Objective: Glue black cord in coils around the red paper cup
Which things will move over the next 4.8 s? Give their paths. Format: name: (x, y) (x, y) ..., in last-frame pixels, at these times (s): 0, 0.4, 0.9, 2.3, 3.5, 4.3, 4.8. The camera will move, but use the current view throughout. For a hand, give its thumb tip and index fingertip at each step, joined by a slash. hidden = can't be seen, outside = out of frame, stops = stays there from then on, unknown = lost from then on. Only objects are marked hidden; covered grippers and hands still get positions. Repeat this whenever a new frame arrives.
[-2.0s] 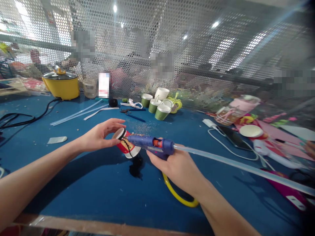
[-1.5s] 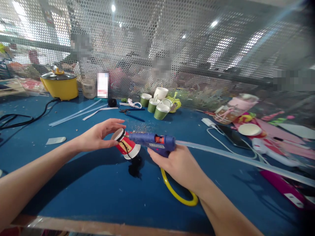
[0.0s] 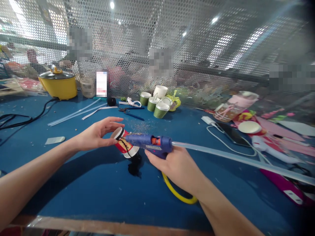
red paper cup: (125, 144) (125, 144) (126, 144) (117, 150) (122, 165) (124, 168) (124, 172)
blue hot glue gun: (152, 143) (153, 142) (152, 135) (158, 135) stops
black cord: (135, 165) (135, 165) (135, 165) (124, 144) (129, 146) (129, 147) (127, 150)
left hand: (119, 142)/(123, 121) (118, 142)/(123, 122) (117, 143)/(124, 122) (116, 142)/(122, 122) (117, 154)/(128, 136) (116, 158)/(130, 138) (115, 160)/(131, 138)
right hand: (150, 150)/(152, 158) (150, 149)/(153, 157) (148, 143)/(152, 150) (125, 149)/(129, 155) (136, 143)/(137, 148) (133, 145)/(132, 147) (133, 146)/(124, 147)

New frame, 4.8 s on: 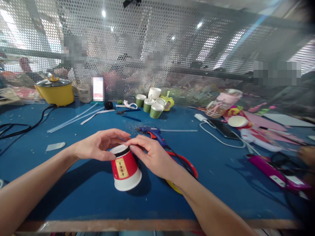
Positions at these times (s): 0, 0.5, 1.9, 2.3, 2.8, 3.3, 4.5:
red paper cup: (125, 168) (124, 167) (126, 164) (125, 163) (127, 157) (126, 147) (124, 144)
black cord: (127, 149) (124, 149) (122, 152) (124, 149) (138, 166) (143, 173) (143, 173)
left hand: (116, 158)/(130, 138) (119, 164)/(132, 141) (120, 155)/(131, 137) (120, 154)/(131, 136) (120, 152)/(129, 135) (117, 146)/(127, 129) (115, 141)/(120, 131)
right hand: (132, 145)/(124, 147) (130, 145)/(124, 147) (128, 149)/(120, 150) (130, 149)/(123, 143) (139, 164)/(140, 170) (157, 140)/(156, 141) (145, 145)/(146, 150)

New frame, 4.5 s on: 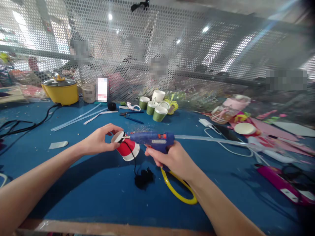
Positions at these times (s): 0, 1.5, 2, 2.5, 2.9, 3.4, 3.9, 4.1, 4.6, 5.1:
blue hot glue gun: (154, 140) (151, 147) (153, 143) (153, 141) (155, 141) (153, 145) (152, 145) (155, 139) (160, 129) (155, 132)
right hand: (148, 149)/(149, 154) (148, 153)/(150, 158) (148, 150)/(153, 158) (149, 149)/(153, 157) (149, 149)/(152, 158) (149, 152)/(156, 163) (149, 150)/(153, 159) (149, 147)/(152, 156) (153, 136)/(158, 144) (157, 134)/(162, 140)

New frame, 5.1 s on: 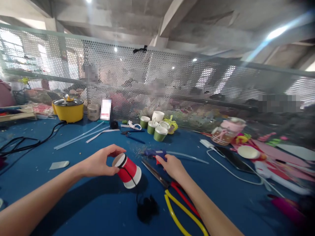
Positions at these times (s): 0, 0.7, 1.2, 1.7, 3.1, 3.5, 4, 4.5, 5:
red paper cup: (127, 171) (125, 172) (129, 180) (132, 184) (134, 190) (133, 189) (134, 190) (135, 189) (134, 185)
blue hot glue gun: (155, 155) (159, 164) stops
black cord: (147, 208) (142, 209) (142, 206) (142, 207) (129, 174) (129, 173) (130, 174) (130, 172) (131, 169)
left hand: (116, 168)/(126, 153) (117, 169)/(125, 153) (119, 176)/(129, 161) (121, 180)/(131, 164) (122, 187)/(135, 165) (122, 185)/(133, 166) (123, 187)/(134, 170) (124, 183)/(133, 167) (123, 175)/(126, 170)
right hand: (157, 155)/(163, 163) (131, 170)/(135, 176) (136, 170)/(135, 176) (136, 167)/(135, 173) (136, 164)/(137, 171) (140, 161)/(139, 165) (138, 163)/(138, 168) (137, 163)/(136, 169) (137, 161)/(139, 167)

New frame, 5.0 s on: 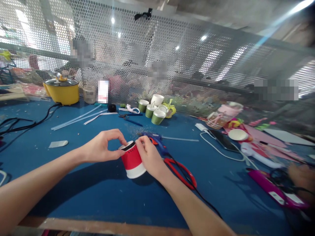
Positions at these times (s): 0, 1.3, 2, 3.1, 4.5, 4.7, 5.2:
red paper cup: (132, 160) (126, 159) (128, 154) stops
blue hot glue gun: (157, 141) (157, 141) (157, 141) (155, 132) (152, 146) stops
black cord: (130, 146) (127, 147) (132, 151) (136, 172) stops
left hand: (122, 151)/(125, 147) (123, 152)/(129, 146) (119, 150)/(127, 138) (118, 148)/(126, 133) stops
right hand: (136, 140)/(137, 145) (131, 147)/(128, 151) (138, 145)/(140, 154) (159, 140)/(157, 138) (147, 154)/(154, 165) (146, 155)/(152, 162) (147, 154)/(150, 161)

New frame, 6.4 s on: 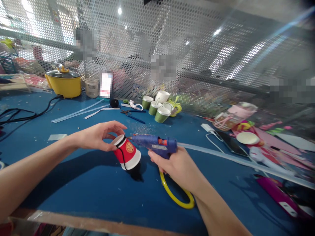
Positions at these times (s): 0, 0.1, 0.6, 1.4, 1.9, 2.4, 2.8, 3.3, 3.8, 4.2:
blue hot glue gun: (157, 144) (158, 145) (158, 148) (158, 145) (157, 150) (157, 149) (158, 145) (156, 142) (160, 129) (155, 136)
right hand: (150, 153)/(156, 161) (150, 153)/(156, 163) (150, 155)/(159, 166) (151, 153)/(158, 163) (149, 158)/(157, 170) (150, 157)/(159, 170) (150, 152)/(158, 164) (148, 149)/(154, 159) (159, 132)/(158, 141) (157, 137)/(162, 143)

